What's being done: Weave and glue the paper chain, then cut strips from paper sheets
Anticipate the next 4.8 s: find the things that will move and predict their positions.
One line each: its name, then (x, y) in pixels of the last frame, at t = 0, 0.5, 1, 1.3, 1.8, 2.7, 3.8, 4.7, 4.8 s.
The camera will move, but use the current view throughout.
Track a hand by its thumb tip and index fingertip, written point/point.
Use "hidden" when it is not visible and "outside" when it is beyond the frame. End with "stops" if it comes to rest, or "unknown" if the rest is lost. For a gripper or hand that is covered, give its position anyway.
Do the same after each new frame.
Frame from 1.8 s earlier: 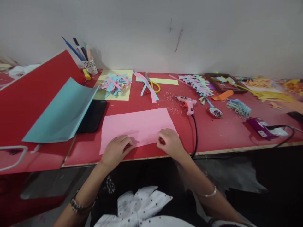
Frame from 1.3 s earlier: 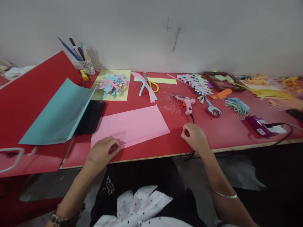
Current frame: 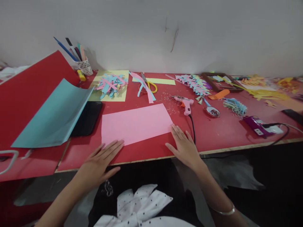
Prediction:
pink paper sheet: (136, 124) (137, 126) (132, 138) (145, 135) (145, 149) (146, 148) (151, 153) (150, 145) (149, 145)
left hand: (120, 166)/(123, 143) (107, 167)/(111, 148) (115, 181)/(123, 168) (135, 162)/(138, 141) (121, 104)/(123, 105) unknown
right hand: (166, 142)/(168, 127) (166, 139)/(165, 130) (165, 121)/(161, 123) (161, 104)/(160, 104) (145, 123)/(140, 116) (148, 123)/(152, 129) (153, 130)/(158, 135) (131, 128)/(132, 125) (125, 127)/(127, 124)

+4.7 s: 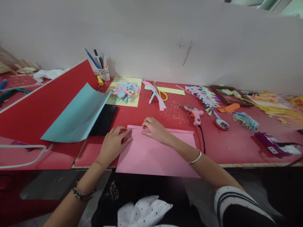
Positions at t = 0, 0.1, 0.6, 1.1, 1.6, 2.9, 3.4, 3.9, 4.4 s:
left hand: (129, 137)/(130, 131) (130, 136)/(131, 132) (129, 137)/(128, 129) (130, 136)/(127, 125) (130, 136)/(127, 126) (130, 136)/(127, 126) (130, 136)/(127, 126) (130, 136)/(129, 126) (131, 138)/(135, 130)
right hand: (141, 132)/(142, 130) (136, 131)/(138, 129) (128, 125)/(130, 127) (129, 123)/(131, 126) (130, 122)/(133, 125) (134, 125)/(138, 127) (138, 120)/(140, 124) (139, 125)/(141, 127) (140, 124)/(143, 128)

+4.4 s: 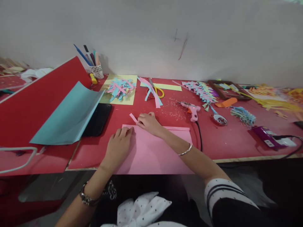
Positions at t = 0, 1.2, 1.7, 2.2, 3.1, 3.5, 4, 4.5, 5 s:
thin curled pink paper strip: (159, 128) (155, 128) (150, 126) (152, 126) (152, 126) (153, 124) (155, 125) (160, 120) (158, 124)
left hand: (127, 137)/(131, 129) (133, 142)/(131, 131) (132, 142)/(130, 131) (132, 142)/(131, 131) (132, 143)/(130, 131) (130, 143)/(129, 131) (130, 144)/(128, 132) (126, 145)/(124, 132) (124, 145)/(123, 133)
right hand: (136, 122)/(139, 126) (142, 125)/(144, 128) (148, 118)/(150, 122) (148, 124)/(151, 128) (152, 126)/(153, 129) (153, 124)/(155, 128) (156, 127)/(159, 130) (158, 125)/(162, 127) (159, 126)/(161, 129)

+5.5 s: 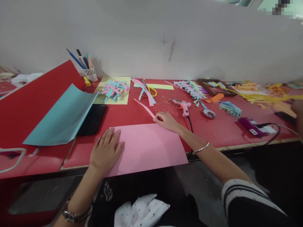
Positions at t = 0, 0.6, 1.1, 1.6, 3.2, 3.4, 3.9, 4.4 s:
thin curled pink paper strip: (154, 117) (155, 118) (160, 110) (154, 110) (167, 99) (176, 97) (149, 85) (147, 85)
right hand: (154, 120)/(159, 122) (157, 122)/(160, 126) (160, 122)/(163, 123) (161, 121)/(164, 124) (176, 108)/(174, 113) (180, 96)/(177, 103) (148, 70)/(145, 77) (149, 90)/(147, 96)

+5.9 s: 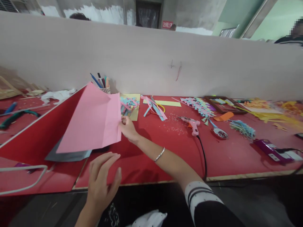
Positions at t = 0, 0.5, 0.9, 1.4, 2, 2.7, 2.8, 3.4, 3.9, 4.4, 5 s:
pink paper sheet: (93, 121) (88, 132) stops
thin curled pink paper strip: (151, 107) (151, 107) (151, 107) (151, 107) (140, 124) stops
wider pink paper strip: (156, 107) (156, 107) (154, 104) (158, 95) (159, 120) (161, 166) (161, 164) (161, 157) (156, 157) (151, 157) (149, 155)
left hand: (115, 168)/(120, 154) (116, 163)/(123, 156) (121, 163)/(128, 158) (131, 158)/(138, 154) (142, 154)/(146, 144) (153, 160)/(159, 155) (157, 166)/(160, 162) (143, 158)/(148, 160) (142, 162)/(141, 164) (136, 161)/(136, 165) (134, 159)/(130, 165)
right hand: (118, 122)/(118, 119) (130, 114)/(130, 113) (158, 108)/(158, 109) (174, 94)/(170, 95) unknown

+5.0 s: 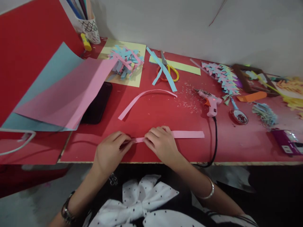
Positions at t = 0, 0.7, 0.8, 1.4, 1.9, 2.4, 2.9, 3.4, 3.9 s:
wider pink paper strip: (154, 137) (154, 138) (155, 138) (154, 138) (153, 140) (155, 139) (151, 138) (149, 138) (147, 137)
left hand: (134, 139)/(129, 142) (130, 138)/(126, 141) (128, 138)/(123, 141) (124, 138)/(121, 142) (149, 141)/(152, 136) (151, 138)/(149, 143) (145, 137)/(141, 142) (163, 136)/(158, 137) (160, 135)/(156, 135)
right hand: (143, 137)/(147, 142) (144, 135)/(147, 141) (144, 134)/(147, 141) (157, 135)/(158, 140) (154, 137)/(154, 140) (167, 137)/(166, 139) (179, 132)/(178, 138) (180, 131)/(180, 137) (180, 130)/(181, 136)

